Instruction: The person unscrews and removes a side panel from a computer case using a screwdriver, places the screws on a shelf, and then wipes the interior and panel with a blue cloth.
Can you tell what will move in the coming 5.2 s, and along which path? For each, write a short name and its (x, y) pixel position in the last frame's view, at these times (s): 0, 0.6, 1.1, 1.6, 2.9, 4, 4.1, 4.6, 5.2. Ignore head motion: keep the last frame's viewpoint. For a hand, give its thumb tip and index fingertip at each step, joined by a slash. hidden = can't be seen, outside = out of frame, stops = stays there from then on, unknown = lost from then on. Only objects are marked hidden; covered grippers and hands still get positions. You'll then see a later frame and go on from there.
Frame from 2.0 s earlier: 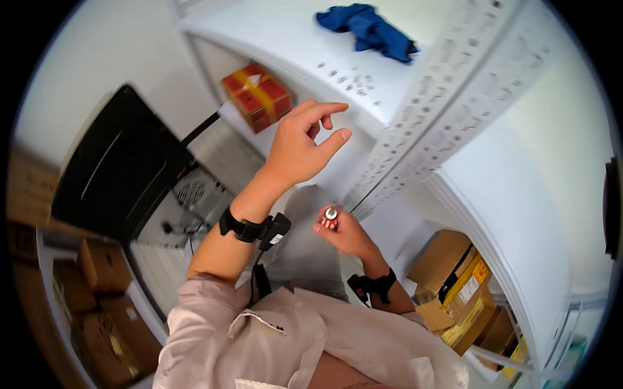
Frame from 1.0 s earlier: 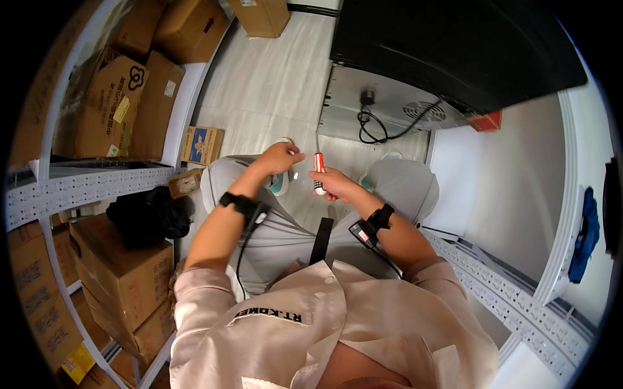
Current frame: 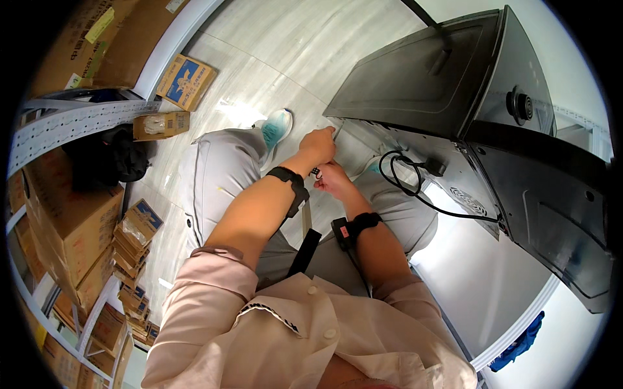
red and white screwdriver: (322, 162) (323, 165) (323, 157) (324, 159) (330, 148) stops
left hand: (333, 147)/(331, 132) (332, 146)/(336, 130) (331, 146)/(335, 130) (331, 146)/(335, 131) (332, 153)/(325, 144) (331, 150)/(331, 141) stops
right hand: (315, 159)/(317, 163) (317, 161)/(318, 161) (314, 161)/(316, 161) (314, 161)/(318, 161) (314, 162)/(320, 158) (308, 167)/(310, 165) stops

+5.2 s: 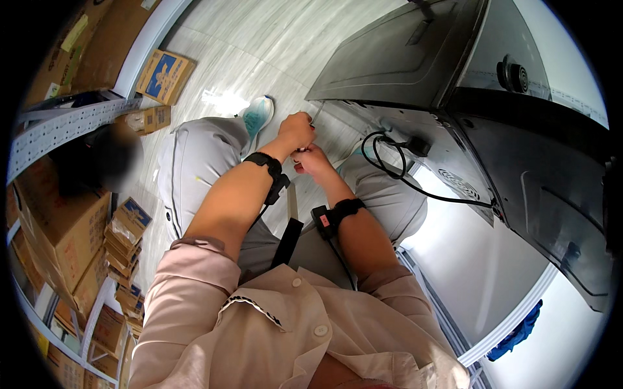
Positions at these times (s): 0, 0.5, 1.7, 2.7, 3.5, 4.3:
left hand: (310, 133)/(308, 124) (309, 134)/(306, 123) (313, 132)/(312, 118) (313, 136)/(308, 127) (326, 113)/(319, 109) (323, 112)/(321, 107)
right hand: (289, 155)/(292, 150) (288, 152)/(292, 154) (292, 155)/(293, 150) (288, 152)/(294, 145) (289, 149)/(293, 148) (291, 156)/(301, 141)

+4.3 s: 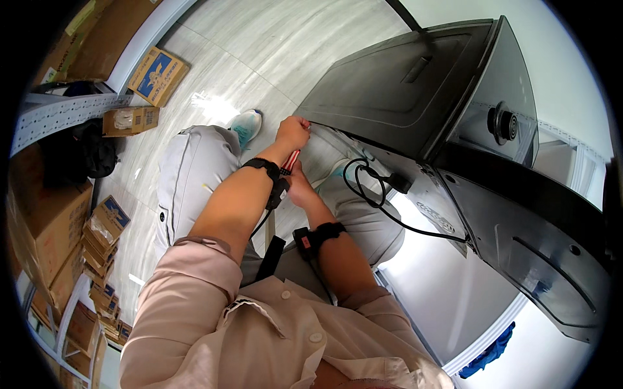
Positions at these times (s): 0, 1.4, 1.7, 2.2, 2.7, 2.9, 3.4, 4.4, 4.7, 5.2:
left hand: (308, 132)/(307, 126) (308, 125)/(312, 131) (309, 122)/(309, 128) (309, 126)/(309, 130) (306, 125)/(306, 129) (307, 124)/(306, 130) (309, 123)/(312, 129) (309, 124)/(311, 129) (306, 128)/(308, 135) (294, 111)/(295, 113)

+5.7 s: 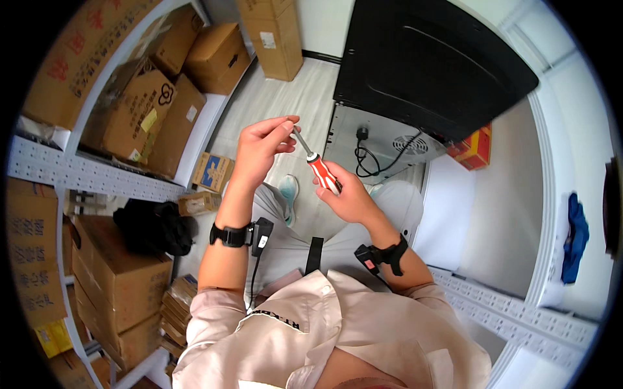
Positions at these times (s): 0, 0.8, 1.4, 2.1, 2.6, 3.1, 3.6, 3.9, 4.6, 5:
red and white screwdriver: (318, 166) (364, 233) (370, 221) (382, 205) (424, 235) (459, 265) (489, 324) (502, 320) (504, 332) (502, 328)
small metal screw: (293, 126) (327, 189) (328, 172) (345, 150) (415, 183) (510, 244) (545, 289) stops
left hand: (289, 123)/(296, 120) (320, 185)/(323, 172) (321, 174)/(326, 159) (341, 147)/(344, 141) (409, 182)/(410, 173) (504, 243)/(506, 238) (542, 287)/(543, 285) (542, 286)/(543, 282) (544, 285)/(546, 281) (544, 287)/(550, 282)
right hand: (320, 190)/(316, 164) (367, 269)/(362, 233) (373, 253)/(374, 215) (383, 235)/(390, 202) (418, 262)/(430, 234) (448, 286)/(462, 265) (474, 327)/(491, 321) (486, 323)/(503, 320) (491, 330)/(505, 330) (488, 326)/(503, 326)

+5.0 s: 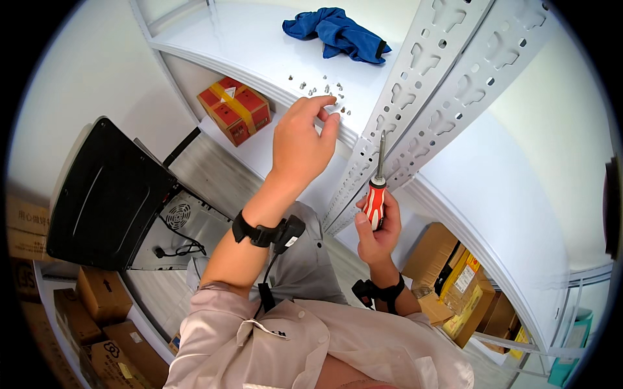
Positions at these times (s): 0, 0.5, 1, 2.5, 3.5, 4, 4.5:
red and white screwdriver: (377, 191) (334, 199) (196, 262) (99, 176) (205, 26) (193, 28) (70, 57)
blue cloth: (339, 35) (339, 35) (339, 35) (339, 35) (325, 35) outside (99, 14)
left hand: (336, 117)/(335, 102) (279, 218)/(275, 171) (162, 301)/(150, 275) (101, 187)/(115, 155) (213, 18)/(222, 31) (200, 23)/(212, 30) unknown
right hand: (359, 214)/(376, 188) (325, 224)/(331, 199) (205, 280)/(200, 256) (101, 194)/(105, 180) (313, 49)/(355, 26) outside (87, 25)/outside

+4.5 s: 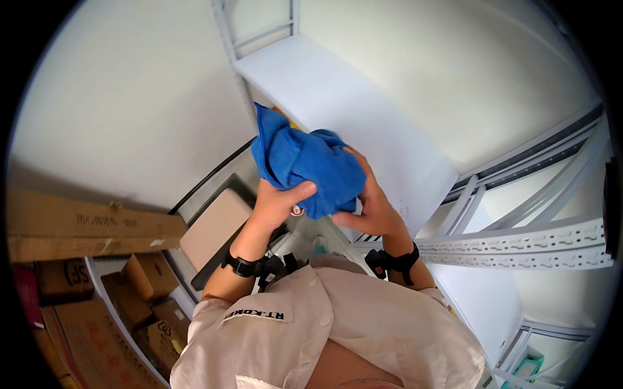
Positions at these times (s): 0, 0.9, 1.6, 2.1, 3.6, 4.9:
red and white screwdriver: (297, 209) (215, 241) (207, 275) (209, 271) (203, 257) (200, 250)
blue cloth: (308, 165) (318, 246) (290, 245) (283, 243) (250, 276) (246, 283)
left hand: (314, 185)/(298, 144) (225, 253)/(210, 242) (215, 266)/(207, 266) (218, 266)/(210, 266) (212, 260)/(206, 252) (209, 255)/(206, 242)
right hand: (335, 216)/(344, 152) (323, 243)/(331, 235) (291, 246)/(302, 241) (277, 249)/(289, 239) (254, 272)/(258, 271) (245, 283)/(250, 274)

